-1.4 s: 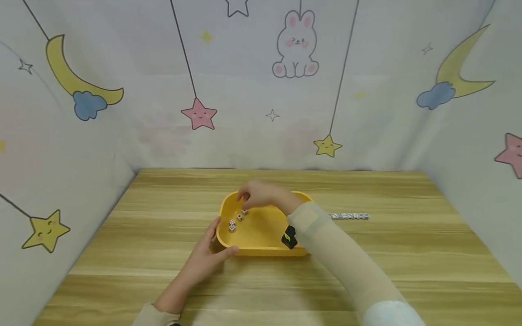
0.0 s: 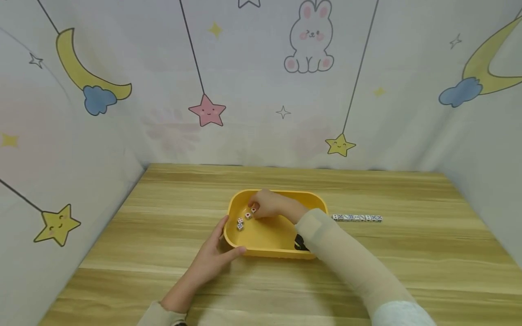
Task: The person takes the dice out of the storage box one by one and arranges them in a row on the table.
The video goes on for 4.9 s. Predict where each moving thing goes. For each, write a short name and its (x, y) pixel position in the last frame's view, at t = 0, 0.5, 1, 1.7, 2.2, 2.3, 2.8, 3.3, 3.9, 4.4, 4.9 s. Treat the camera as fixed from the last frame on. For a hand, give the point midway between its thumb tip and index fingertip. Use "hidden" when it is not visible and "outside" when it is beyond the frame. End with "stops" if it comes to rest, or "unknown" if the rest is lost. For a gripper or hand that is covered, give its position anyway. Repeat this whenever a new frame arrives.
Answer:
small white die: (254, 210) (254, 209) (269, 189) (371, 187) (392, 207) (392, 210) (387, 218) stops
right hand: (249, 212) (251, 210) (264, 192) (360, 188) (382, 208) (382, 210) (377, 218) (376, 218) (357, 187) (284, 191) (252, 205)

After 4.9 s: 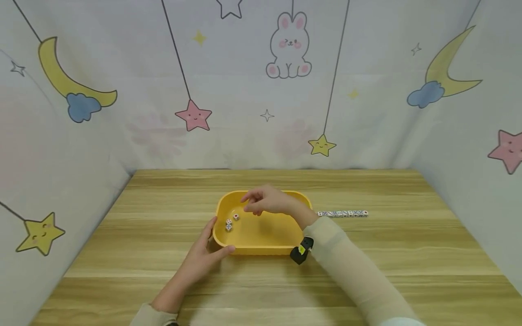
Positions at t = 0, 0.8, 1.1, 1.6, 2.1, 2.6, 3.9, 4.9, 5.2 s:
small white die: (236, 216) (236, 216) (236, 216) (236, 217) (234, 217) (236, 208) (371, 189) (372, 212) (371, 213)
right hand: (239, 205) (233, 214) (232, 215) (233, 218) (232, 218) (233, 209) (363, 189) (365, 212) (363, 212)

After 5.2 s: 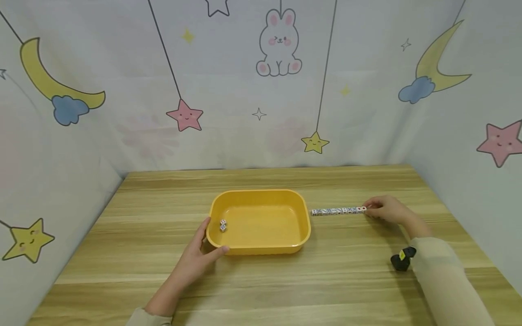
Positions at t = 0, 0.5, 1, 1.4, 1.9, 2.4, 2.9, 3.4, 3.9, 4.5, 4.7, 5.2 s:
small white die: (223, 228) (223, 228) (223, 228) (223, 228) (223, 228) (223, 228) (223, 228) (223, 228) (223, 228) (226, 228) (229, 222) (259, 201)
right hand: (357, 209) (359, 204) (344, 184) (315, 183) (277, 190) (240, 207) (225, 223) (221, 225) (220, 228) (223, 229) (226, 223) (254, 203)

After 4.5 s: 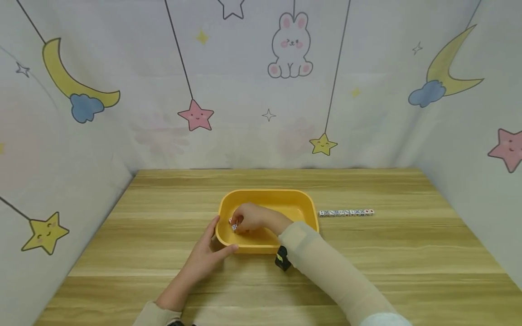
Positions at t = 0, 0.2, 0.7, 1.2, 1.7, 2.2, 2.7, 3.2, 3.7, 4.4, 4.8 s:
small white die: (235, 227) (237, 221) (268, 200) (323, 190) (369, 194) (379, 203) (378, 210) stops
right hand: (231, 228) (234, 222) (263, 203) (316, 192) (360, 194) (370, 203) (370, 211) (367, 212) (366, 199) (324, 182) (293, 192)

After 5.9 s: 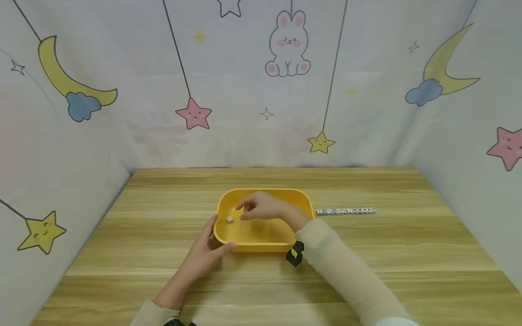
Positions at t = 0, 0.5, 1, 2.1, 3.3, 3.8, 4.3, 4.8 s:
small white die: (230, 220) (230, 220) (230, 220) (233, 220) (325, 191) (376, 196) (381, 206) (379, 209)
right hand: (235, 213) (231, 216) (228, 217) (230, 222) (318, 192) (367, 195) (374, 206) (371, 209)

